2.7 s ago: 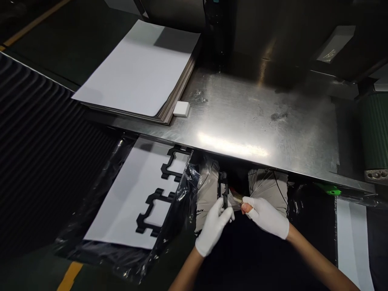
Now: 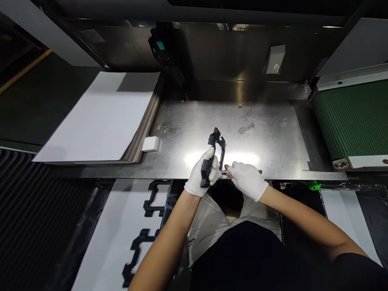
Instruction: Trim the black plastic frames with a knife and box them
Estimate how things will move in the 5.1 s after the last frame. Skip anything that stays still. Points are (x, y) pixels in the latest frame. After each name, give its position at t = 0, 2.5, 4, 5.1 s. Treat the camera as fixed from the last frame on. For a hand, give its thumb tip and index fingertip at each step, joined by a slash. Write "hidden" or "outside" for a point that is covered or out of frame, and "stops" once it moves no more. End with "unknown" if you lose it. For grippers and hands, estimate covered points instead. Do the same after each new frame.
black plastic frame: (213, 157) (259, 197) (233, 199) (231, 199)
slim metal knife: (239, 172) (244, 145) stops
left hand: (213, 147)/(215, 169) (273, 230)/(271, 209) (252, 209)/(249, 203) (249, 208)/(245, 206)
right hand: (228, 173)/(228, 170) (263, 205)/(253, 196) (250, 200)/(254, 208) unknown

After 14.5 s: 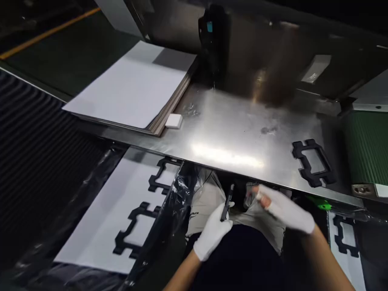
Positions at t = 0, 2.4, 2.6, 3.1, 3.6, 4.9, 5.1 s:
black plastic frame: (227, 204) (214, 196) (214, 209) (218, 209) (220, 209) (244, 190) (236, 188)
slim metal knife: hidden (244, 209) (244, 223) (244, 228) (243, 227) (273, 210) (269, 207)
left hand: (232, 223)/(235, 208) (228, 205)/(224, 213) (230, 223)/(225, 223) (233, 223)/(227, 223) (235, 224)/(226, 225) (258, 227)/(252, 214) (251, 210)/(247, 208)

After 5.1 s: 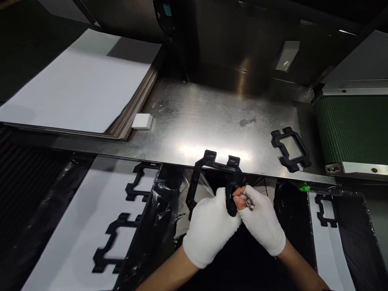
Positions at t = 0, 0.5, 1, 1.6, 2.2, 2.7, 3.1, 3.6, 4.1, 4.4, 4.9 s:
black plastic frame: (215, 186) (216, 184) (217, 178) (231, 160) (251, 161) (254, 160) (239, 153) (243, 154) (246, 155) stops
slim metal knife: (247, 200) (246, 196) (249, 191) (267, 174) (256, 173) (260, 173) (266, 171) (241, 174) (248, 169) (243, 174) (250, 167)
left hand: (232, 205)/(228, 204) (229, 196)/(229, 198) (231, 193)/(229, 192) (234, 180)/(234, 176) (251, 185)/(248, 182) (252, 185)/(249, 182) (234, 170)/(235, 169) (235, 171)/(236, 171) (238, 173)/(237, 173) stops
right hand: (236, 198)/(233, 201) (237, 192)/(235, 197) (240, 191)/(242, 197) (260, 173)/(259, 180) (251, 170)/(253, 178) (255, 170)/(255, 182) (262, 169)/(257, 168) (238, 173)/(238, 171) (245, 166)/(245, 168) (240, 171)/(239, 173) (247, 164)/(247, 169)

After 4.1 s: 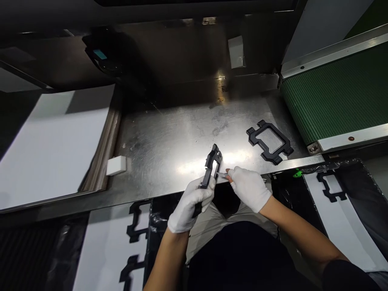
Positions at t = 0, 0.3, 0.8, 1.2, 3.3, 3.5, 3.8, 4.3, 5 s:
black plastic frame: (209, 175) (209, 174) (210, 175) (188, 185) (89, 235) (85, 231) (79, 240) stops
black plastic frame: (270, 141) (270, 141) (270, 141) (270, 141) (270, 141) (270, 141) (270, 144) (168, 212) (179, 239)
slim metal knife: (232, 177) (229, 183) (233, 176) (233, 159) (220, 154) (220, 154) (220, 154) (220, 154) (230, 148)
left hand: (212, 192)/(213, 190) (211, 192)/(212, 192) (212, 193)/(214, 192) (175, 201)/(182, 199) (114, 233)/(107, 239) (102, 220)/(98, 225) (137, 212)/(141, 217) (176, 225)/(192, 207) (197, 245)/(193, 244)
right hand: (227, 176)/(230, 176) (224, 182)/(226, 183) (228, 174)/(232, 177) (233, 159)/(232, 158) (237, 194)/(236, 191) (272, 165)/(271, 155) (266, 158)/(271, 154) (180, 252)/(185, 222) (230, 150)/(229, 145)

